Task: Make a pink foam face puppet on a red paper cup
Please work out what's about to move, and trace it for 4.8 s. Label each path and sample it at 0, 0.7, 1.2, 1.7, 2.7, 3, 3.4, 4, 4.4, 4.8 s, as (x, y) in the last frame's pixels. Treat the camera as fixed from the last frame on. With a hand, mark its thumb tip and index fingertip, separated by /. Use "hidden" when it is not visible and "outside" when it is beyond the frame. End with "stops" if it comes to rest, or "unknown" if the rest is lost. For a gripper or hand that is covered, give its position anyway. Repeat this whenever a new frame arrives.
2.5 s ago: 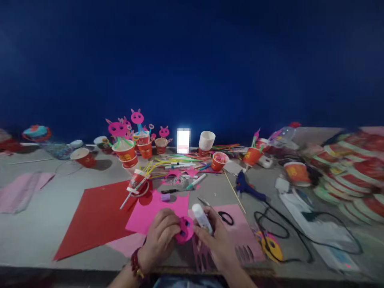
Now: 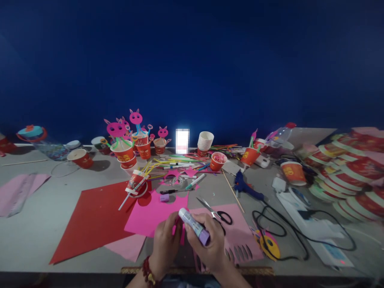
pink foam face cutout: (179, 226) (181, 222) (180, 220) (179, 223) (182, 218) (183, 217) (183, 220) (182, 220) stops
white and purple glue stick: (194, 226) (198, 222) (196, 224) (194, 227) (203, 216) (208, 224) (203, 222) (200, 225) (201, 225) (196, 227)
right hand: (191, 223)/(190, 220) (193, 220)/(193, 220) (192, 222)/(192, 220) (192, 223)/(192, 220) (199, 216)/(201, 215) (203, 221)/(203, 219) (198, 220)/(199, 219) (195, 223)/(195, 220) (196, 224)/(196, 221) (192, 225)/(192, 222)

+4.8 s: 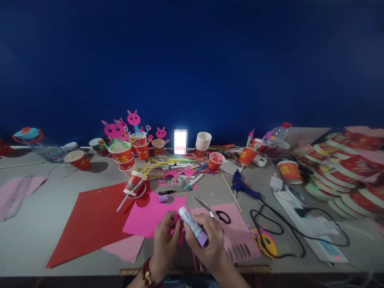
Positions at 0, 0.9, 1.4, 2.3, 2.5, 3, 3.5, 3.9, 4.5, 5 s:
pink foam face cutout: (179, 222) (179, 221) (175, 215) (155, 209) (154, 211) (159, 214) (168, 218) (172, 209) (173, 214) (177, 212)
white and purple glue stick: (194, 226) (194, 224) (218, 206) (178, 200) (175, 200) (176, 203) (187, 208) (219, 185) stops
purple glue stick cap: (163, 198) (163, 198) (163, 198) (163, 198) (162, 199) (165, 201) (175, 203) (215, 177) (224, 177) (225, 176)
left hand: (181, 218)/(182, 220) (181, 218)/(182, 219) (175, 212)/(176, 213) (157, 205)/(159, 202) (158, 207)/(160, 202) (161, 213)/(159, 216) (169, 218)/(167, 221) (171, 205)/(171, 204) (175, 209)/(175, 212) (181, 209)/(179, 209)
right hand: (190, 224)/(190, 221) (190, 223)/(190, 221) (223, 204)/(220, 207) (179, 202)/(179, 199) (175, 204)/(177, 200) (175, 206)/(176, 203) (183, 210)/(186, 208) (217, 189)/(217, 185) (218, 189)/(221, 182) unknown

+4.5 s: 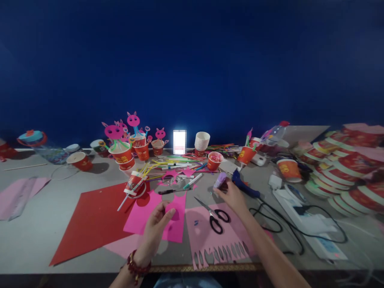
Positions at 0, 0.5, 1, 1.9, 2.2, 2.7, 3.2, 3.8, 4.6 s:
pink foam face cutout: (172, 212) (176, 210) (164, 209) (181, 214) (184, 215) (188, 218) (189, 218) (179, 216) (182, 221)
left hand: (174, 207)/(174, 210) (180, 207)/(178, 207) (166, 206)/(165, 206) (181, 210)/(180, 212) (184, 212)/(182, 209) (186, 218)/(187, 218) (186, 217)/(187, 220) (178, 214)/(177, 219) (180, 218)/(179, 223)

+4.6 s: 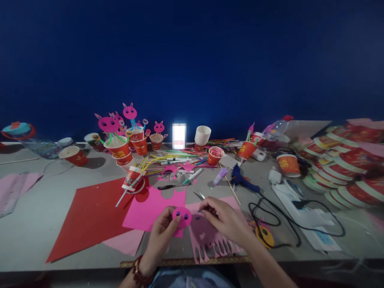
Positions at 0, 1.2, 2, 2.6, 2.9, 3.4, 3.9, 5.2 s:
pink foam face cutout: (182, 218) (186, 225) (187, 225) (187, 225) (183, 221) (178, 216) (184, 222) (192, 229)
small pale pink ear cutout: (197, 214) (194, 215) (194, 215) (195, 216) (190, 211) (185, 208) (192, 213) (201, 221)
small pale pink ear cutout: hidden hidden hidden hidden hidden hidden (202, 201) (190, 213)
left hand: (180, 216)/(179, 220) (185, 222)/(181, 227) (186, 221)/(182, 226) (186, 222)/(182, 227) (182, 216)/(177, 223) (178, 214)/(173, 219) (184, 217)/(180, 223) (192, 224)/(185, 230)
right hand: (205, 211)/(202, 213) (197, 213)/(195, 211) (195, 215)/(193, 211) (194, 219)/(191, 208) (204, 213)/(200, 209) (211, 224)/(199, 218) (208, 205)/(204, 206) (194, 214)/(188, 211)

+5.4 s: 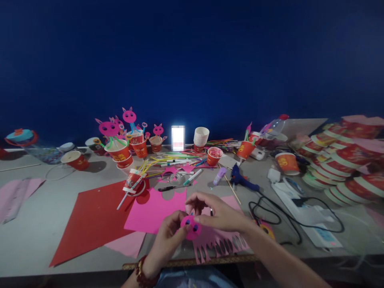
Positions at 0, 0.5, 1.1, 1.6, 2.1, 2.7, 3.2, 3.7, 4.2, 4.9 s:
pink foam face cutout: (191, 227) (191, 228) (191, 228) (187, 220) (186, 217) (185, 216) (183, 215) (182, 206) (178, 213) (182, 215)
small pale pink ear cutout: hidden hidden hidden (194, 210) hidden hidden (189, 202) (186, 194) (173, 205) (174, 204)
small pale pink ear cutout: (191, 213) (191, 214) (191, 213) (185, 207) (184, 204) (182, 203) (180, 202) (179, 193) (179, 200) (182, 198)
blue hot glue gun: (239, 178) (239, 178) (239, 178) (239, 178) (239, 178) (239, 178) (239, 178) (242, 179) (245, 175) (217, 227)
left hand: (191, 223)/(186, 228) (192, 224)/(187, 229) (192, 224)/(187, 230) (186, 216)/(182, 224) (185, 214)/(182, 219) (183, 213)/(181, 218) (182, 212)/(181, 217) (180, 209)/(177, 204) (180, 213)/(182, 207) (189, 218)/(183, 219)
right hand: (194, 218)/(187, 208) (193, 217)/(188, 207) (193, 218)/(188, 208) (201, 205)/(199, 207) (190, 210)/(195, 213) (190, 208)/(192, 210) (202, 200)/(207, 211) (246, 184)/(245, 180) (248, 181)/(245, 173) (216, 233)/(219, 234)

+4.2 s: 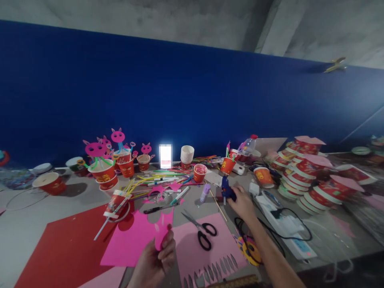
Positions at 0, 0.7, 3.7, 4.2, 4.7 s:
blue hot glue gun: (227, 190) (197, 244) (190, 244) hidden hidden
left hand: (164, 235)/(166, 228) (173, 240)/(167, 242) (169, 239)/(172, 230) (170, 240)/(171, 231) (171, 241)/(173, 226)
right hand: (231, 196)/(227, 188) (200, 253)/(203, 254) (191, 252)/(198, 255) unknown

